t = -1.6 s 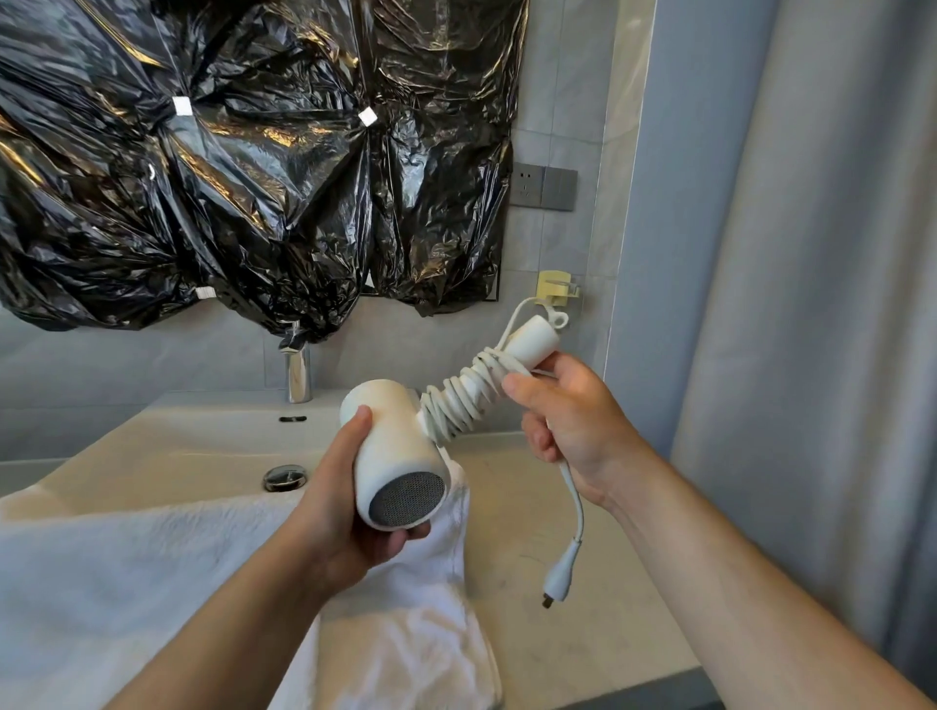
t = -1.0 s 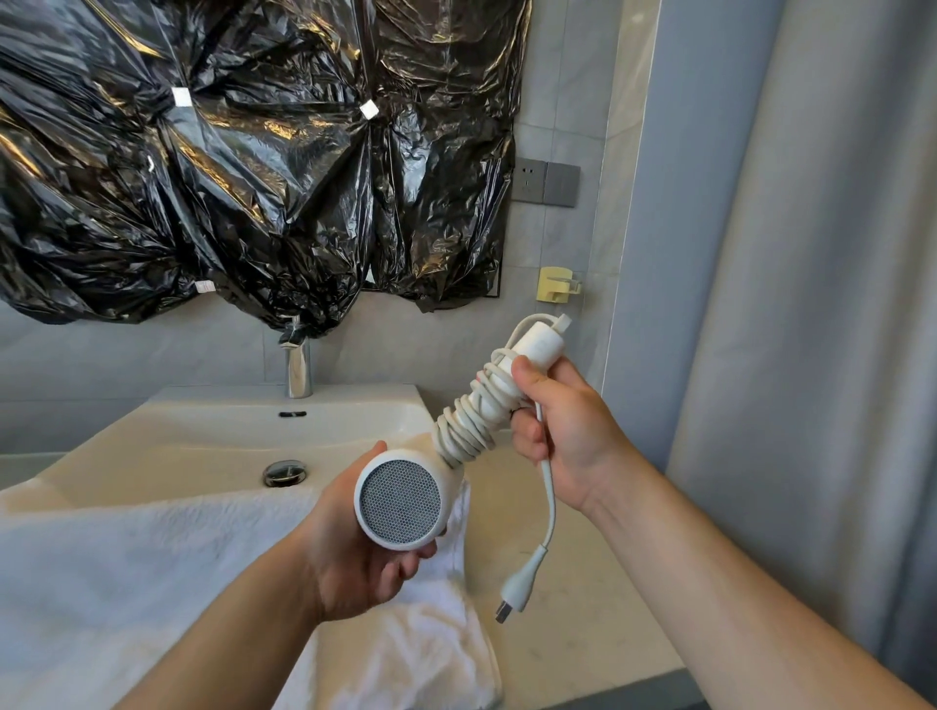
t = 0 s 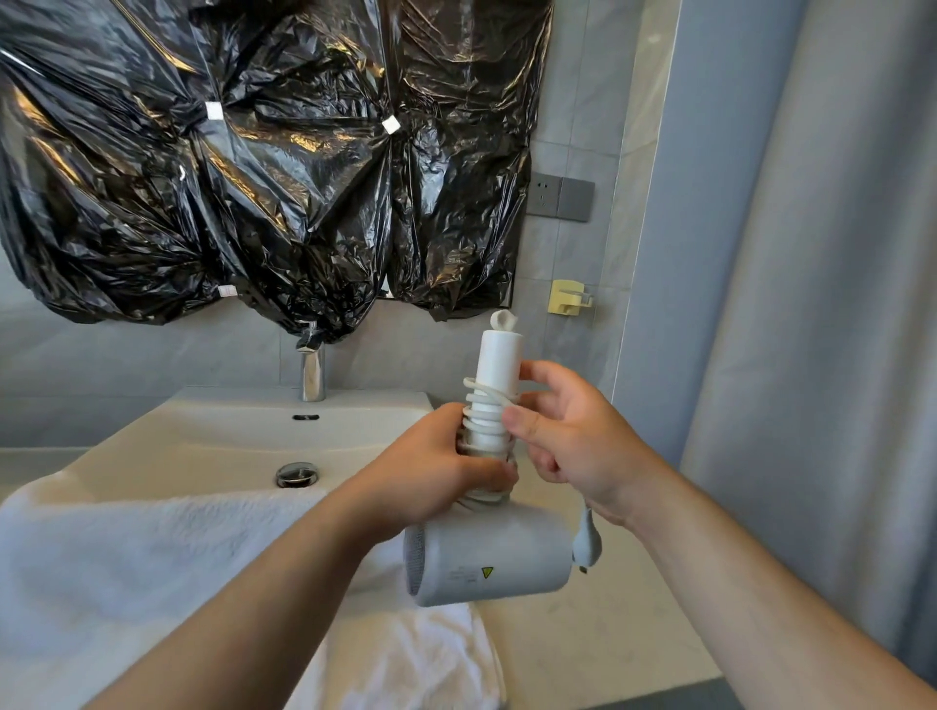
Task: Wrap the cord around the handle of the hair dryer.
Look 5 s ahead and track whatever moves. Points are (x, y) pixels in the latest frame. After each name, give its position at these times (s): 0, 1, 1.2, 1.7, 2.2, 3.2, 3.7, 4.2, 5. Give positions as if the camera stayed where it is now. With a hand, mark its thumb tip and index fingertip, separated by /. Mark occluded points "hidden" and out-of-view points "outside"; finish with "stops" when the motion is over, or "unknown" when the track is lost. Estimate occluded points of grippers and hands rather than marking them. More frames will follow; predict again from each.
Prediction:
white hair dryer with cord: (489, 515) (459, 541) (456, 547) (448, 547) (468, 545) (467, 551) (459, 534) (463, 545) (477, 552)
left hand: (512, 476)/(514, 446) (488, 436)/(471, 443) (488, 431)/(467, 421) (477, 421)/(479, 429) (471, 407)/(505, 426) (467, 407)/(490, 428) (442, 360)/(465, 391) (442, 365)/(472, 396) (449, 384)/(470, 409)
right hand: (500, 411)/(496, 372) (522, 399)/(526, 412) (516, 388)/(526, 407) (521, 407)/(512, 401) (500, 428)/(504, 451) (492, 473)/(453, 466) (483, 451)/(499, 477) (477, 473)/(432, 491) (499, 478)/(454, 497)

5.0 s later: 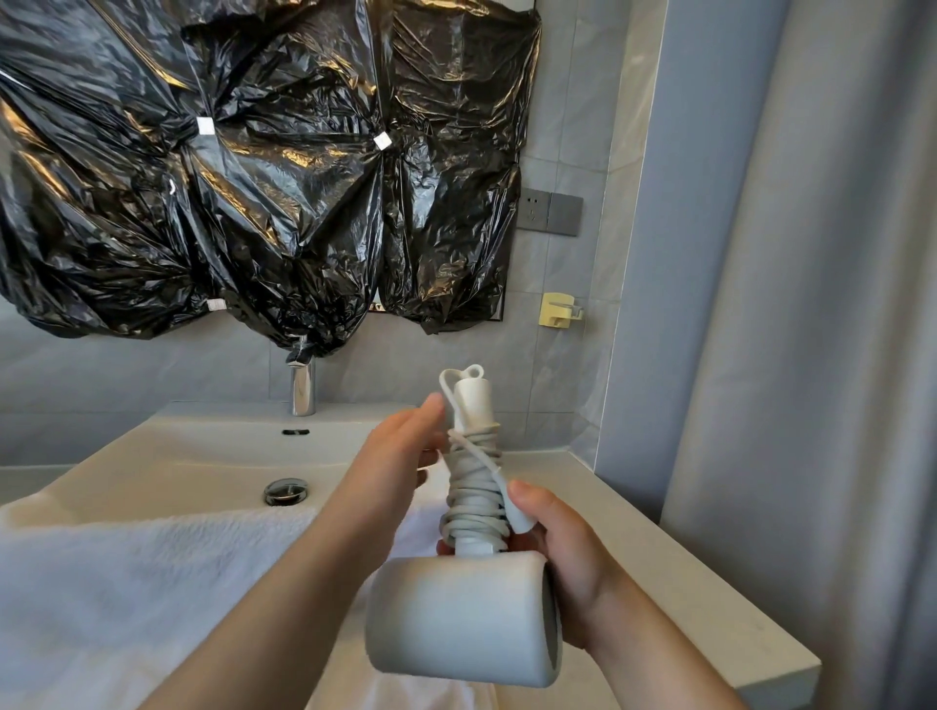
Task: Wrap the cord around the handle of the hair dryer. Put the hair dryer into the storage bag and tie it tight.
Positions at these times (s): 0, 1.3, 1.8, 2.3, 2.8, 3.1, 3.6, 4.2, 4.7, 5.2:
white hair dryer with cord: (470, 571) (518, 450) (314, 368) outside outside outside outside outside outside outside
left hand: (441, 400)/(462, 425) (498, 452)/(482, 450) (263, 349)/(270, 393) outside outside outside outside outside outside outside
right hand: (491, 495)/(447, 514) (541, 409)/(504, 442) (340, 299)/(320, 392) outside outside outside outside outside outside outside

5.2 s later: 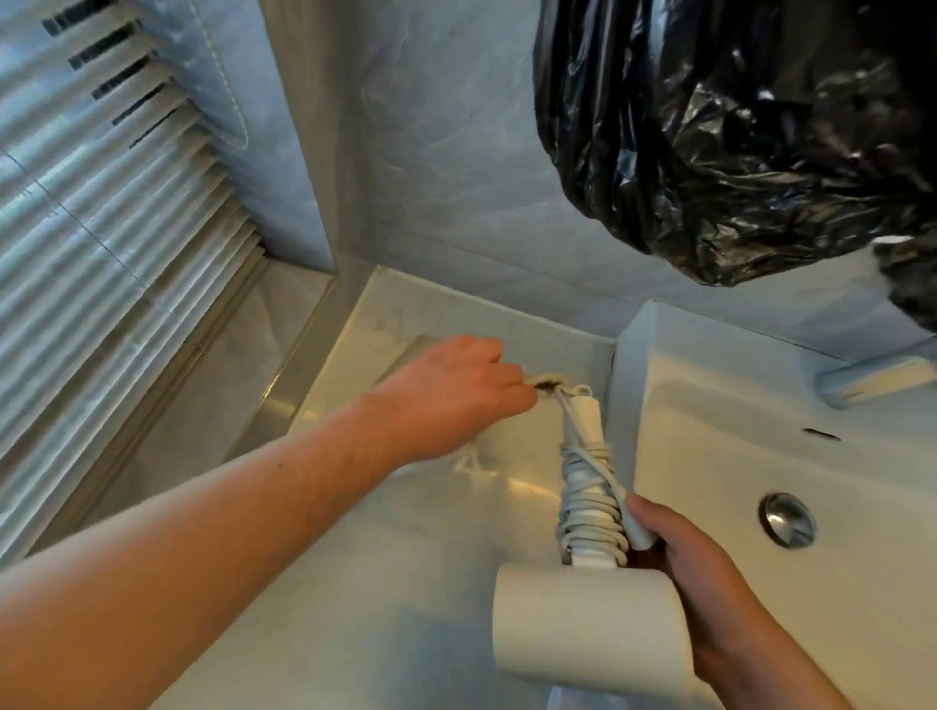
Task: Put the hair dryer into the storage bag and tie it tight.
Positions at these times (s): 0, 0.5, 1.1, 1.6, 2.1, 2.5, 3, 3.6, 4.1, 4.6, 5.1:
white hair dryer with cord: (594, 583) (538, 690) (405, 669) (402, 607) (400, 608) (404, 607) (403, 579) (395, 573) (402, 544) (424, 514) (433, 501)
beige drawstring storage bag: (447, 417) (421, 430) (412, 443) (412, 440) (413, 442) (412, 442) (432, 451) (437, 435) (436, 429) (435, 418) (434, 418)
left hand: (473, 404)/(514, 400) (423, 497)/(421, 474) (412, 511)/(426, 490) (401, 585)/(398, 523) (377, 649)/(376, 547) (375, 603)/(360, 595) (365, 556)/(354, 561) (333, 549)/(330, 565) (335, 544)/(340, 550) (340, 519)/(333, 518) (330, 505)/(324, 508)
right hand: (620, 501)/(570, 514) (571, 606)/(532, 617) (438, 595)/(413, 612) (435, 540)/(423, 537) (457, 561)/(445, 575) (474, 561)/(482, 525) (470, 598)/(456, 581) (382, 606)/(442, 531) (386, 557)/(468, 499) (408, 526)/(461, 517) (419, 501)/(465, 497)

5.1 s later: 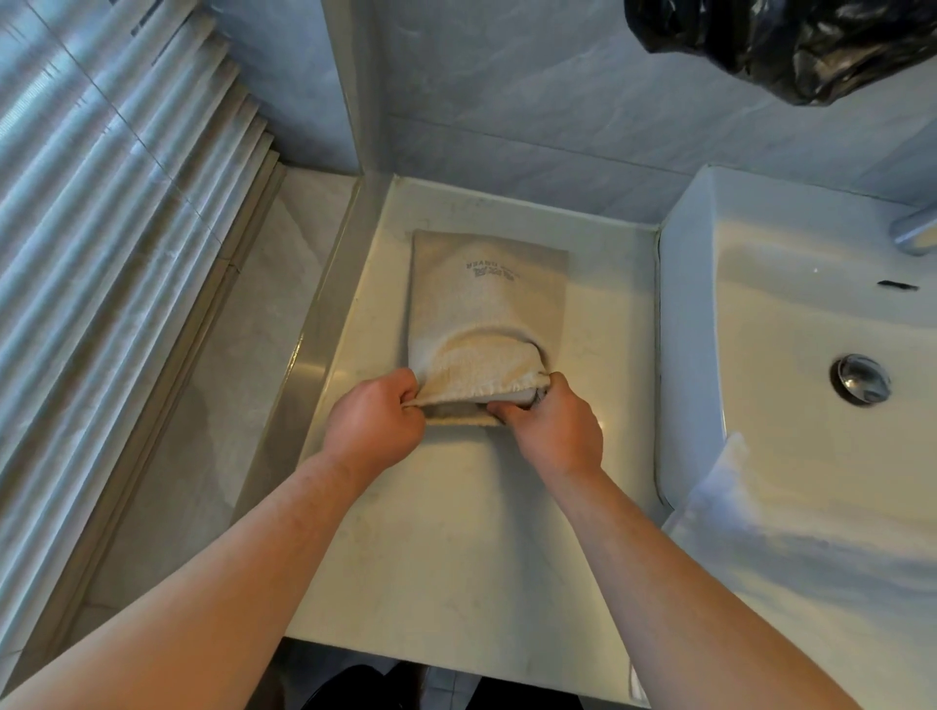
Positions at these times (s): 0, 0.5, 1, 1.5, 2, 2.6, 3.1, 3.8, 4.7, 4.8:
beige drawstring storage bag: (485, 322) (484, 331) (483, 324) (484, 331) (484, 339) (483, 353) (482, 352) (485, 348) (500, 357) (504, 354)
left hand: (399, 411)/(396, 412) (433, 366)/(415, 384) (448, 384)/(435, 385) (406, 403)/(395, 431) (378, 419)/(362, 447) (412, 443)/(418, 450) (380, 427)/(350, 455) (464, 299)/(435, 266) (480, 279)/(466, 292) (467, 277)/(455, 287)
right hand: (489, 397)/(533, 392) (537, 378)/(549, 381) (503, 371)/(521, 393) (539, 418)/(538, 444) (553, 453)/(561, 468) (536, 467)/(527, 463) (544, 453)/(577, 476) (511, 451)/(501, 480) (535, 403)/(535, 407) (545, 403)/(548, 405)

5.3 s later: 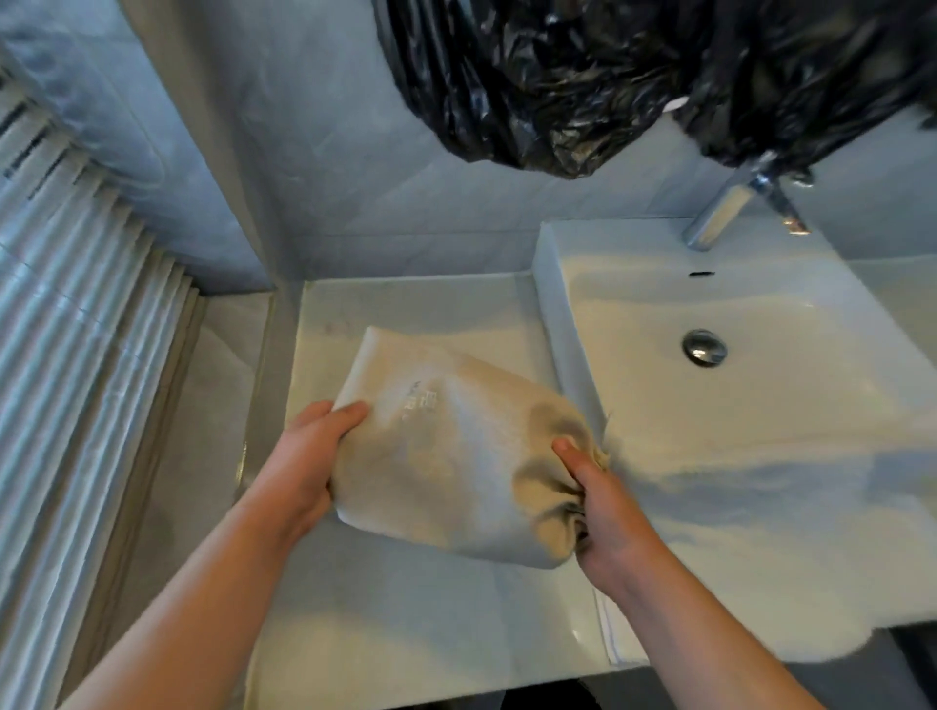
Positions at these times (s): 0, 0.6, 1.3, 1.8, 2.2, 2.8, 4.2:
beige drawstring storage bag: (457, 451) (712, 535) outside outside outside outside (904, 296)
left hand: (365, 406)/(374, 413) (610, 423)/(614, 439) outside outside outside outside (853, 281)/(839, 292)
right hand: (552, 444)/(541, 437) (872, 589)/(810, 563) outside outside outside outside outside

